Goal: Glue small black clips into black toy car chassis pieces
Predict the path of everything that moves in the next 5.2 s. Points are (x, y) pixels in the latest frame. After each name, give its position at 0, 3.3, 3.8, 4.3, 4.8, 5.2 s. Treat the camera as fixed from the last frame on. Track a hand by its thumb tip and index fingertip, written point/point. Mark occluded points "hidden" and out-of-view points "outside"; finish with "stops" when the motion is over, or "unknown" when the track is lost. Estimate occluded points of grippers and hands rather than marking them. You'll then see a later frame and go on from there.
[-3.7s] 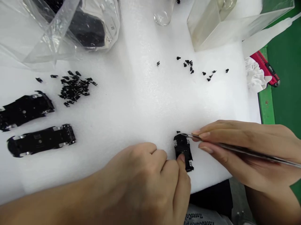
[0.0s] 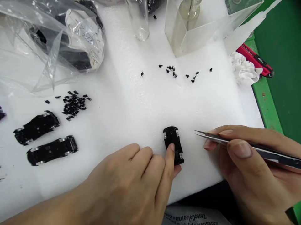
metal tweezers: (252, 148) (250, 81) (251, 74) (248, 74) (239, 153) (218, 160)
small black clip: hidden (185, 73) (185, 73) (185, 69) (173, 123) (169, 129)
right hand: (220, 141)/(223, 133) (201, 80)/(202, 75) (203, 75)/(206, 67) (201, 73)/(204, 66) (197, 130)/(192, 135) (184, 137)/(180, 143)

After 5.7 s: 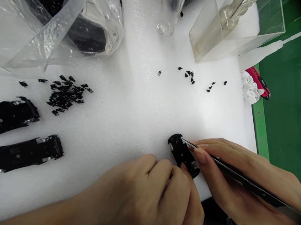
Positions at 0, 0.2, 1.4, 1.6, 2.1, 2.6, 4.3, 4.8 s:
black toy car chassis: (183, 156) (182, 156) (182, 156) (182, 156) (186, 162) (182, 162) (176, 160) (176, 158)
metal tweezers: (242, 179) (241, 175) (239, 161) (240, 158) (252, 148) (256, 145) (254, 144) outside
right hand: (202, 150)/(193, 157) (205, 147)/(200, 153) (195, 146)/(197, 135) (196, 143)/(197, 134) (210, 136)/(218, 129) (227, 137)/(221, 131) (215, 142)/(209, 136) (216, 137)/(225, 133)

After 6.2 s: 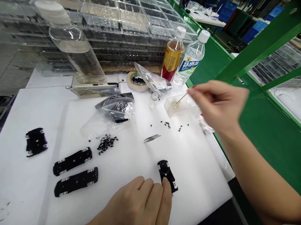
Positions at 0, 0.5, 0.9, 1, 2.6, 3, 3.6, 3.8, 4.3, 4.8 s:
black toy car chassis: (167, 177) (183, 187) (185, 196) (185, 197) hidden (175, 179) (177, 196) (177, 197) (177, 196) (169, 180)
thin applicator needle with black end: (186, 94) (200, 154) (198, 155) (197, 155) (183, 93) (212, 127) (182, 150) (182, 150) (182, 149) (201, 90)
left hand: (156, 194)/(169, 183) (167, 198)/(171, 187) (183, 204)/(179, 191) (186, 205)/(179, 190) unknown
right hand: (197, 87)/(197, 91) (195, 153)/(196, 149) unknown

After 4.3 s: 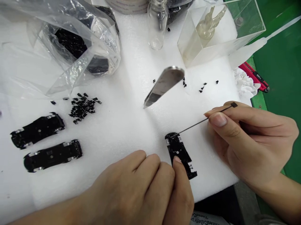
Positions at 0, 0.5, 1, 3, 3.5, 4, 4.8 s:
black toy car chassis: (180, 156) (172, 144) (173, 138) outside hidden hidden hidden
black toy car chassis: (53, 156) (53, 156) (53, 156) (53, 156) (53, 156) (69, 151) (185, 141)
thin applicator needle with black end: (205, 121) hidden outside hidden outside stops
left hand: (176, 182)/(178, 171) (164, 175)/(179, 167) (161, 169)/(177, 164) unknown

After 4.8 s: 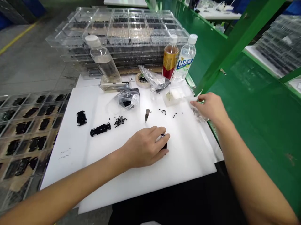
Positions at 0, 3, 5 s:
black toy car chassis: (164, 141) (162, 150) (162, 149)
white glue bottle with long nozzle: (193, 101) (169, 118) (165, 118)
left hand: (166, 151)/(168, 140) (154, 155)/(161, 151) (154, 154)/(163, 149)
right hand: (191, 101)/(197, 102) (177, 120)/(177, 129) (173, 123)/(175, 130)

